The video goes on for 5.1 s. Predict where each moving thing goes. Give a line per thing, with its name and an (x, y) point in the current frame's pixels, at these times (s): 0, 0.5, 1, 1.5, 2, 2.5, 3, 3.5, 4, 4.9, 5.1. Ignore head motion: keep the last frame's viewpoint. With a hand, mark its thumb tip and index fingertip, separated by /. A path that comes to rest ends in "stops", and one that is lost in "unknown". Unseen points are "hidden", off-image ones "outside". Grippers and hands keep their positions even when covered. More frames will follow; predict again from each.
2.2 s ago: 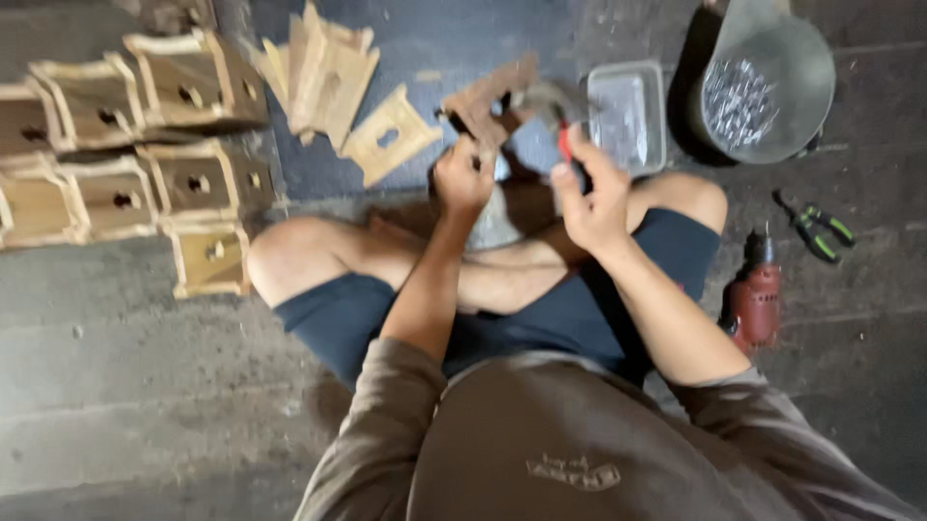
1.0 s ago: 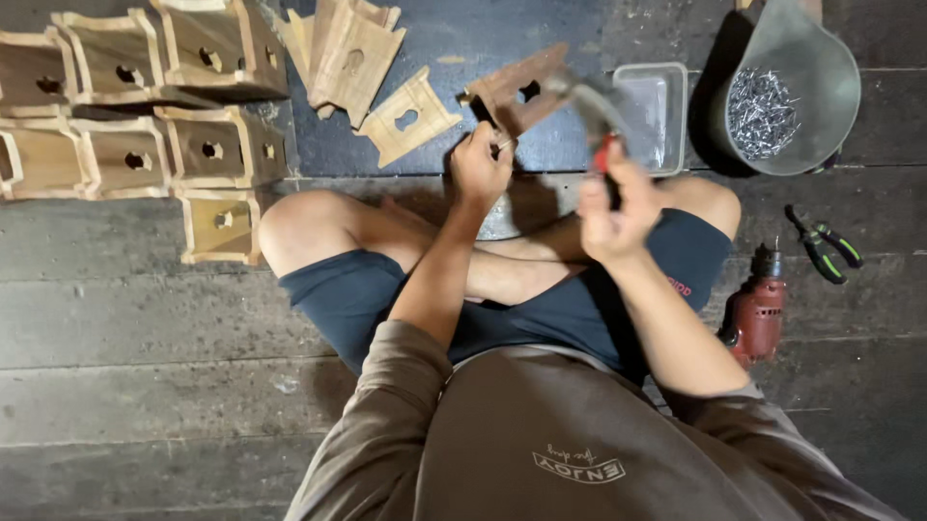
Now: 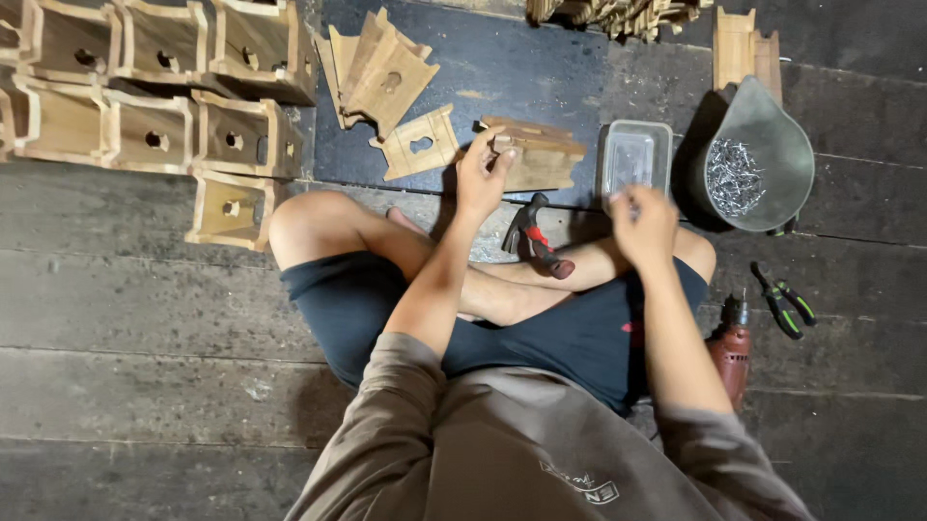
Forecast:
partly assembled wooden box with dark side: (532, 153) (550, 146) (545, 143) (545, 144) (544, 143) (546, 147) (547, 149) (548, 148) (547, 148) (555, 148) (559, 146)
left hand: (509, 151)/(500, 125) (524, 166)/(519, 143) (519, 175)/(503, 157) (517, 177)/(501, 159) (517, 178)/(502, 161) (525, 187)/(510, 171) (524, 187)/(509, 172) (525, 187)/(508, 171) (524, 187)/(509, 173) (535, 188)/(520, 169) (548, 185)/(548, 157)
right hand: (614, 194)/(618, 194) (612, 193)/(613, 187) (631, 171)/(631, 167) (623, 169)/(622, 166) (619, 170)/(618, 167) (568, 162)/(570, 159) (568, 171)/(568, 172) (567, 169)/(569, 171) (568, 172)/(571, 174) (555, 212)/(576, 188) (540, 259)/(543, 230)

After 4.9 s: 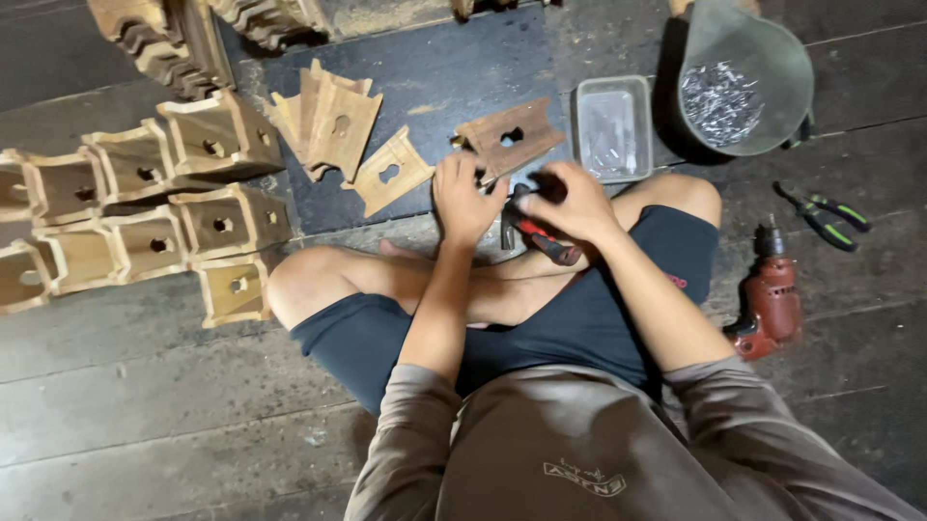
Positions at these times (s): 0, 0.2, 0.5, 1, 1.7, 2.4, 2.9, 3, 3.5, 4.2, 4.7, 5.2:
claw hammer with red and black handle: (529, 227) (526, 224) (587, 195) (567, 165) (566, 166) (571, 159) (609, 140) (580, 166) (565, 155) (566, 172) (567, 192) (507, 247)
partly assembled wooden box with dark side: (510, 139) (512, 136) (513, 130) (508, 133) (506, 130) (508, 134) (512, 134) (505, 133) (504, 135) (507, 139) (490, 142) (527, 178)
left hand: (503, 183)/(481, 170) (516, 176)/(504, 150) (517, 164)/(523, 145) (518, 166)/(521, 154) (516, 169)/(509, 131) (521, 170)/(512, 133) (516, 170)/(509, 131) (515, 168)/(507, 131) (515, 170)/(508, 132) (521, 170)/(509, 136) (484, 187)/(489, 142) (500, 169)/(502, 149)
right hand: (525, 203)/(541, 172) (530, 251)/(527, 220) (599, 213)/(593, 185) (573, 187)/(570, 157) (559, 190)/(569, 164) (566, 182)/(571, 163) (608, 177)/(613, 150) (577, 191)/(580, 175) (575, 174)/(568, 160) (572, 190)/(566, 177) (579, 221)/(571, 190) (547, 203)/(511, 150)

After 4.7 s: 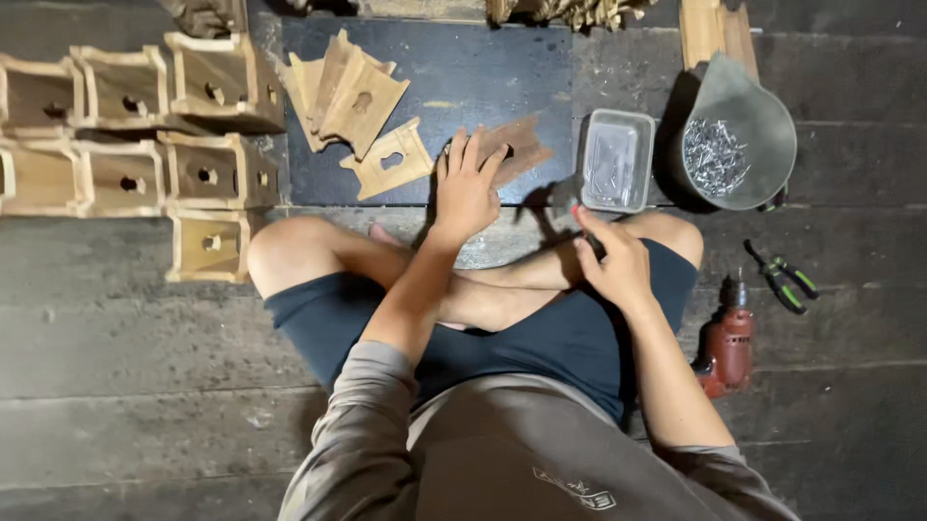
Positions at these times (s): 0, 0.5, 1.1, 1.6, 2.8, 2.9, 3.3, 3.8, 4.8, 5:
claw hammer with red and black handle: (578, 211) (520, 250) stops
partly assembled wooden box with dark side: (504, 151) (546, 188) (513, 138) stops
left hand: (490, 193)/(504, 150) (514, 178)/(517, 159) (446, 155)/(426, 136) (467, 176)/(451, 153) (470, 184)/(461, 160) stops
right hand: (578, 243)/(577, 211) (551, 219)/(531, 161) (522, 151)/(530, 108) (499, 290)/(501, 274) (489, 284)/(487, 262) stops

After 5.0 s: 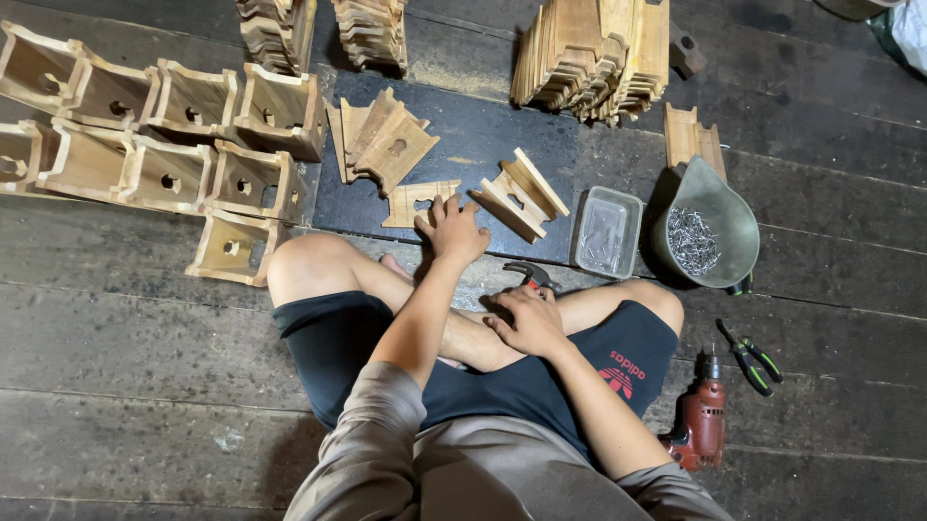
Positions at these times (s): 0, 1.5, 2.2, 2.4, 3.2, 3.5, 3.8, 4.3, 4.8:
partly assembled wooden box with dark side: (520, 195) (520, 195) (520, 195) (520, 195) (516, 215) (520, 209) stops
light wooden panel with keyhole cutout: (422, 204) (431, 208) (477, 231) (506, 218) (524, 196) stops
left hand: (482, 231)/(477, 210) (484, 237)/(480, 203) (513, 217)/(460, 171) (506, 206)/(509, 158) (503, 213)/(499, 176) (508, 217)/(499, 200) (510, 223)/(501, 206) (507, 229)/(494, 212) (508, 224)/(492, 209)
right hand: (491, 323)/(490, 303) (490, 323)/(489, 301) (503, 294)/(514, 259) (491, 266)/(520, 207) (546, 198)/(538, 199) (574, 201)/(584, 195) (583, 256)/(592, 243) (593, 264)/(598, 259) (581, 266)/(591, 255)

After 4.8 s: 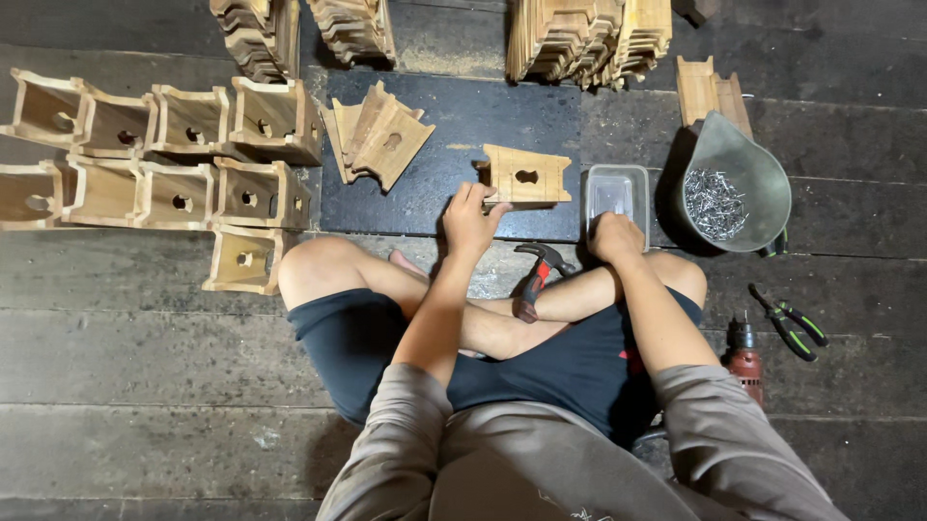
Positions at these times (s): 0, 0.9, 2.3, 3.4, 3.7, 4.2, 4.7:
claw hammer with red and black handle: (540, 274) (540, 274) (540, 274) (546, 255) (592, 260) (607, 246) (604, 230)
left hand: (511, 208)/(492, 194) (534, 201)/(528, 187) (536, 199)/(528, 186) (525, 205)/(518, 191) stops
right hand: (593, 243)/(604, 230) (574, 199)/(573, 195) (561, 196)/(558, 195) (543, 272)/(537, 257) (583, 276)/(597, 259) (586, 268)/(614, 249) (588, 255)/(609, 231)

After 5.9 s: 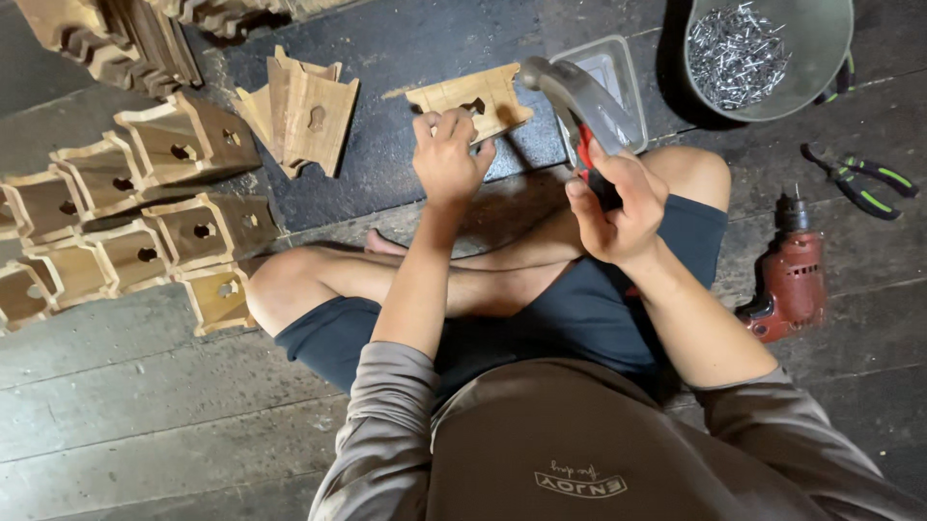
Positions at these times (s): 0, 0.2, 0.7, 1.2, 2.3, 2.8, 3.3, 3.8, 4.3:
claw hammer with red and black handle: (585, 139) (544, 144) (558, 137) (585, 139) (556, 108) (515, 104) (505, 113) (568, 141) (542, 157)
partly assembled wooden box with dark side: (471, 114) (468, 111) (468, 111) (466, 109) (464, 113) (447, 120) (445, 120) (451, 119) (452, 115)
light wooden panel with keyhole cutout: (471, 106) (470, 104) (468, 103) (467, 101) (465, 106) (449, 111) stops
left hand: (488, 144)/(471, 144) (489, 142)/(472, 144) (490, 142)/(472, 140) (494, 135)/(469, 124) (492, 131)/(467, 141) (473, 136)/(448, 145) (474, 136)/(451, 146) (472, 136)/(450, 141) (477, 134)/(450, 136)
right hand: (574, 184)/(590, 146) (547, 173)/(549, 147) (557, 173)/(561, 142) (572, 183)/(592, 142) (535, 133)/(550, 103) (513, 130)/(515, 111) (512, 134)/(509, 115) (570, 179)/(562, 154) (544, 188)/(543, 160)

